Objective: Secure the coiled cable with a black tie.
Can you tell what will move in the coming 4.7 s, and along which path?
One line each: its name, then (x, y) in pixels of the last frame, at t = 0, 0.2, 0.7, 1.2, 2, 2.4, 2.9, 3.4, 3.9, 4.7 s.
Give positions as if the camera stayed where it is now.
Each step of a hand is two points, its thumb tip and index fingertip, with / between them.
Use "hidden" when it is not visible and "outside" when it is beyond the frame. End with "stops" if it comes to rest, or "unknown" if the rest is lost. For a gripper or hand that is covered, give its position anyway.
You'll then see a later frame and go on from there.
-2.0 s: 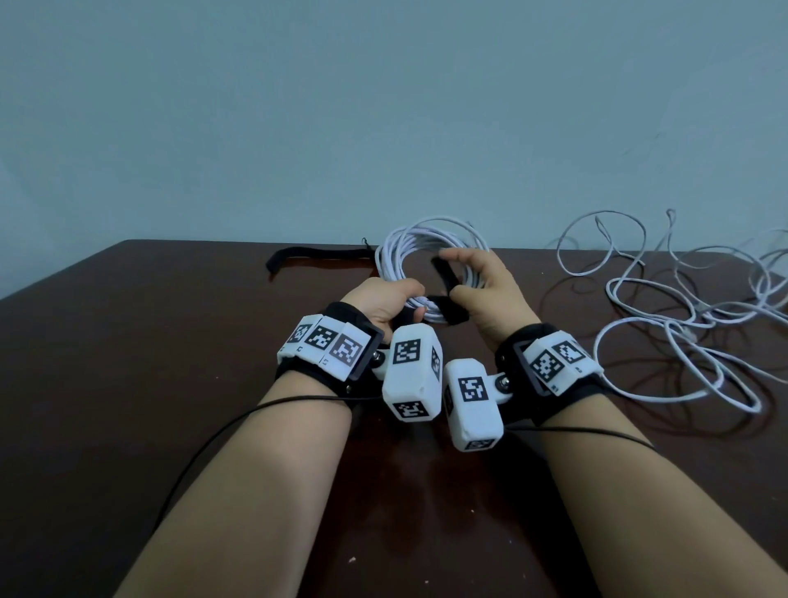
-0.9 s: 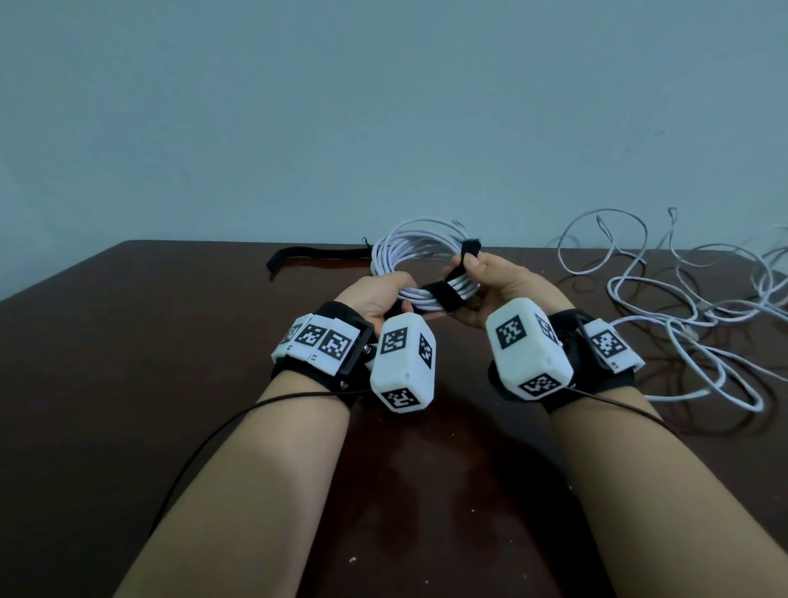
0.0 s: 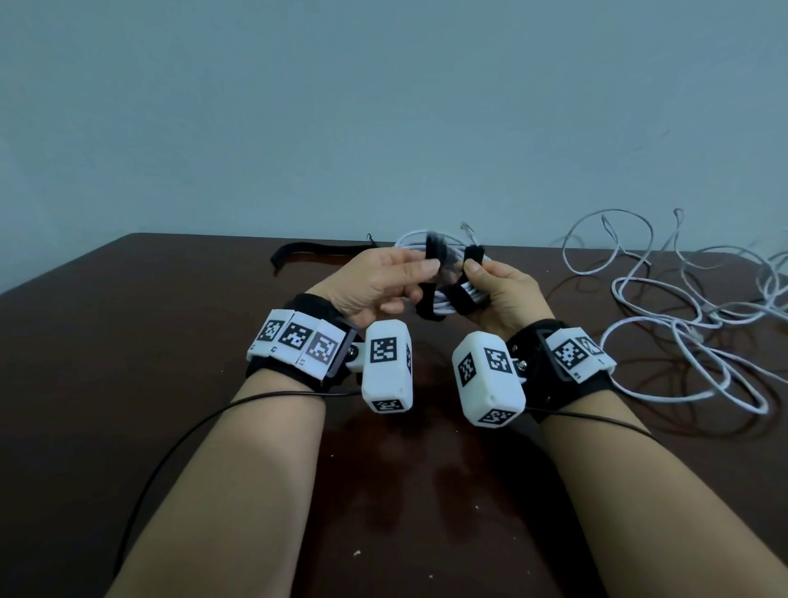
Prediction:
coiled white cable bundle: (443, 271) (434, 274) (436, 259) (433, 255) (450, 265) (430, 273) (431, 265) (455, 250) (425, 268) (431, 295)
black velcro tie: (448, 289) (444, 289) (449, 277) (449, 270) (452, 287) (435, 287) (448, 278) (465, 260) (447, 263) (452, 250)
left hand: (436, 269)/(448, 266) (418, 285)/(414, 264) (437, 261)/(426, 255) (424, 240)/(435, 279) (459, 246)/(448, 277) (429, 250)/(441, 264) (441, 304)/(448, 248) (458, 290)/(443, 257) (446, 286)/(431, 268) (453, 220)/(444, 260)
right hand: (461, 266)/(455, 266) (458, 265)/(452, 265) (470, 248)/(457, 247) (470, 247)/(462, 250) (464, 258)/(459, 258) (449, 255)/(437, 254) (467, 247)/(456, 247) (495, 230)/(483, 227) (454, 243)/(455, 242) (449, 238)/(451, 227)

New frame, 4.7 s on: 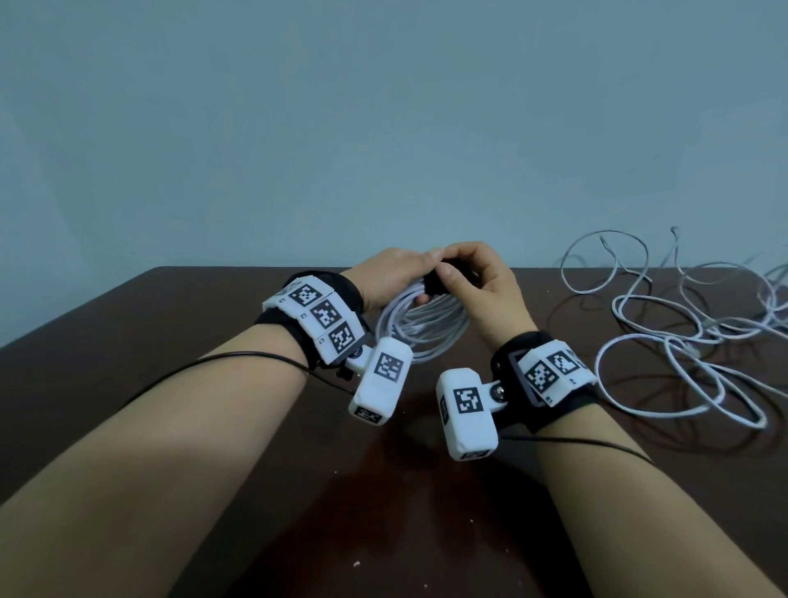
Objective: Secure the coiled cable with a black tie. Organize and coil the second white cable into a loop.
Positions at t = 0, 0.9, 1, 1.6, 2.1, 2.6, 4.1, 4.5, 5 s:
coiled white cable bundle: (425, 318) (416, 304) (406, 308) (253, 385) (237, 398) (261, 385) (238, 377) stops
black velcro tie: (443, 276) (418, 255) (407, 257) (267, 340) (259, 358) (262, 351) (255, 350) stops
long loose white cable: (681, 333) (681, 333) (681, 333) (681, 333) (681, 333) (681, 333) outside (705, 329) (632, 318)
left hand: (443, 249)/(437, 285) (357, 274)/(379, 292) (339, 262)/(357, 274) (250, 357)/(243, 372) (277, 380)/(269, 348) (276, 410)/(271, 341) (532, 332)/(554, 322) (410, 272)/(431, 249) (399, 285)/(407, 275)
right hand: (439, 266)/(440, 256) (443, 265)/(444, 291) (435, 267)/(436, 290) (302, 344)/(319, 358) (298, 386)/(307, 354) (330, 388)/(316, 339) (641, 428)/(619, 410) (553, 338)/(535, 346) (460, 274)/(456, 249)

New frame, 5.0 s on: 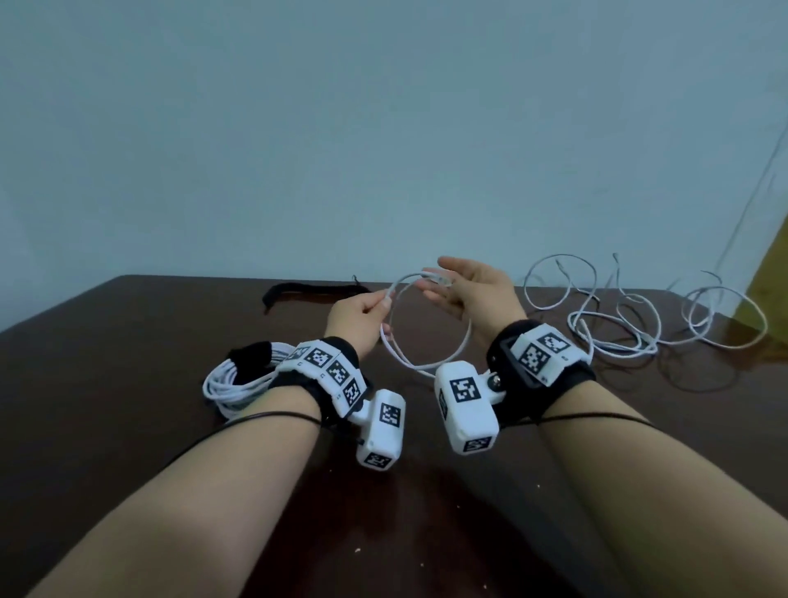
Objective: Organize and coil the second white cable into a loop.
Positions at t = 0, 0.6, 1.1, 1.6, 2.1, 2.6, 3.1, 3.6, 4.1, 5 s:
long loose white cable: (591, 323) (583, 327) (572, 320) (571, 318) (573, 318) (566, 320) stops
left hand: (386, 296)/(393, 288) (393, 294)/(400, 288) (368, 254)/(368, 268) (362, 241)/(358, 241) (376, 254)/(391, 262) (343, 243)/(344, 262) (356, 248)/(363, 272) (386, 273)/(406, 288) (390, 271)/(409, 291) (388, 268)/(392, 293)
right hand: (444, 288)/(439, 265) (447, 269)/(434, 269) (433, 265)/(418, 262) (432, 268)/(422, 267) (394, 304)/(385, 281) (447, 330)/(447, 298) (433, 308)/(419, 318) (416, 308)/(412, 327) (429, 302)/(425, 277) (432, 257)/(435, 290)

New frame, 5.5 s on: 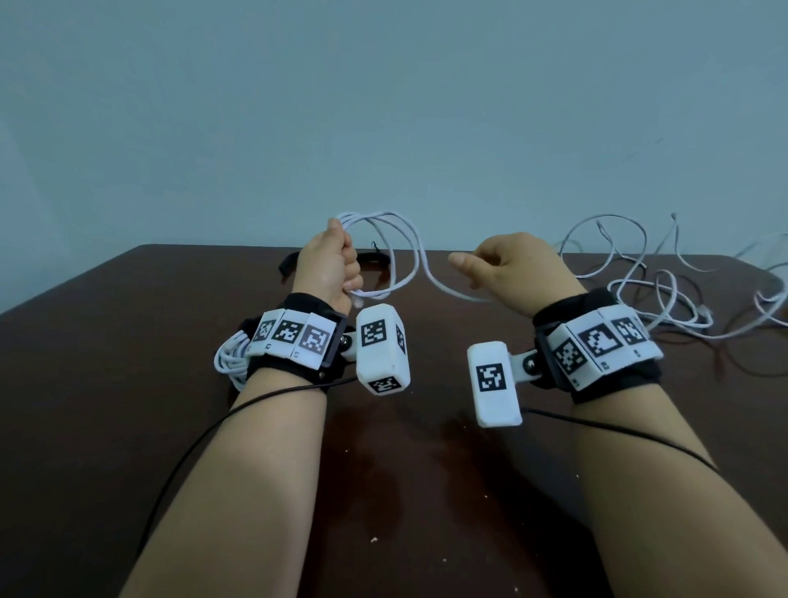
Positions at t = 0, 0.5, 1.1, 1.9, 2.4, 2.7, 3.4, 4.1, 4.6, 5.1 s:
long loose white cable: (622, 284) (619, 283) (622, 289) (443, 285) (434, 273) (435, 276) (427, 264) (368, 248) (389, 252) (435, 269)
left hand: (332, 218)/(345, 242) (332, 208)/(346, 233) (414, 235)/(425, 253) (418, 234)/(422, 270) (398, 227)/(405, 251) (396, 218)/(416, 252) (384, 224)/(390, 251) (318, 224)/(330, 243) (360, 220)/(366, 244) (428, 242)/(441, 260)
right hand: (451, 250)/(474, 276) (453, 273)/(468, 275) (436, 277)/(434, 259) (440, 246)/(441, 254) (446, 252)/(442, 233) (459, 252)/(461, 264) (454, 257)/(452, 263) (492, 272)/(479, 269) (450, 289)/(453, 304) (421, 303)/(445, 259)

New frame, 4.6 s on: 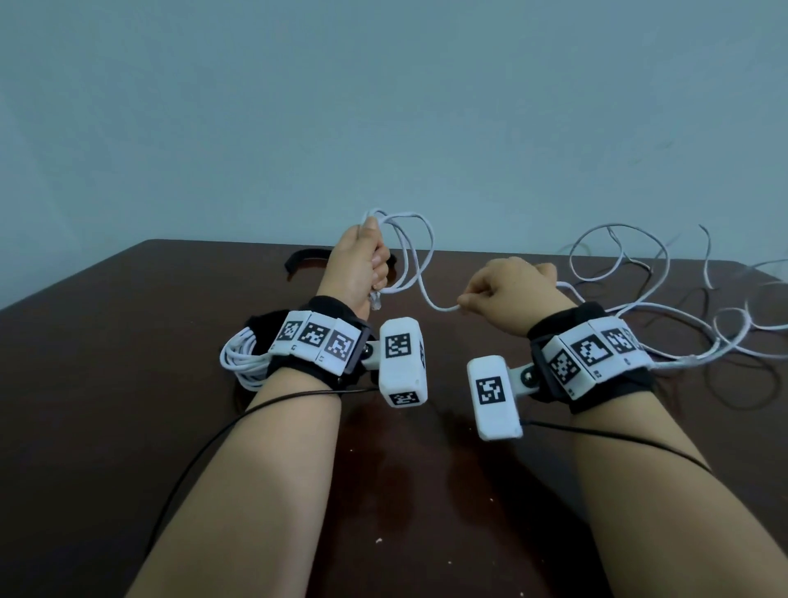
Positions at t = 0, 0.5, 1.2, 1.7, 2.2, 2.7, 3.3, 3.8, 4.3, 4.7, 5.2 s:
long loose white cable: (398, 253) (443, 270) (448, 273) (460, 276) (452, 273) (444, 273) (358, 247) (370, 250) (377, 248) (393, 254) (448, 279)
left hand: (369, 220)/(374, 244) (437, 244)/(449, 262) (409, 229)/(420, 262) (432, 230)/(437, 260) (421, 229)/(417, 265) (400, 221)/(402, 266) (298, 221)/(320, 250) (316, 222)/(339, 254) (340, 220)/(348, 250) (365, 218)/(371, 252) (437, 232)/(447, 270)
right hand: (457, 291)/(460, 306) (428, 304)/(454, 260) (451, 274)/(464, 248) (489, 262)/(467, 251) (484, 283)/(480, 280) (453, 270)/(469, 271) (496, 316)/(501, 317) (511, 296)/(522, 311) (502, 257)/(489, 262) (453, 275)/(440, 279) (454, 249)/(470, 231)

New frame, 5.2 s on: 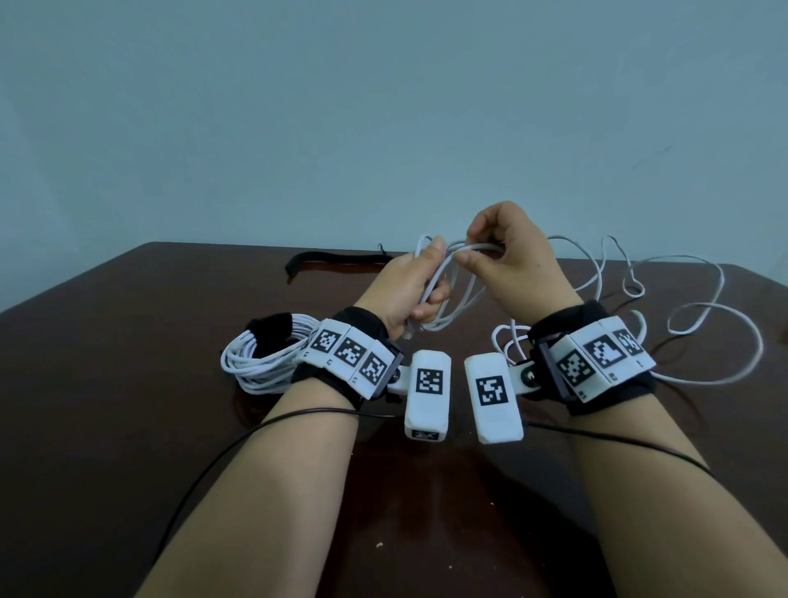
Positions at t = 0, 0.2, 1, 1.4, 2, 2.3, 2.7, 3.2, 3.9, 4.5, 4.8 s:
long loose white cable: (449, 281) (451, 285) (458, 281) (446, 266) (391, 254) (395, 258) (362, 247) (369, 250) (362, 252) (407, 267) (432, 279)
left hand: (438, 234)/(449, 272) (465, 258)/(463, 282) (425, 219)/(437, 258) (403, 215)/(406, 252) (351, 218)/(358, 248) (354, 220)/(362, 250) (315, 216)/(329, 243) (326, 217)/(338, 247) (320, 228)/(330, 255) (391, 228)/(391, 263) (438, 247)/(444, 274)
right hand: (456, 252)/(471, 234) (458, 252)/(488, 226) (470, 237)/(481, 257) (444, 271)/(466, 257) (533, 259)/(517, 258) (507, 313)/(505, 306) (466, 323)/(485, 343) (529, 281)/(532, 289) (511, 266)/(502, 260) (432, 319)/(438, 308) (433, 298)/(448, 278)

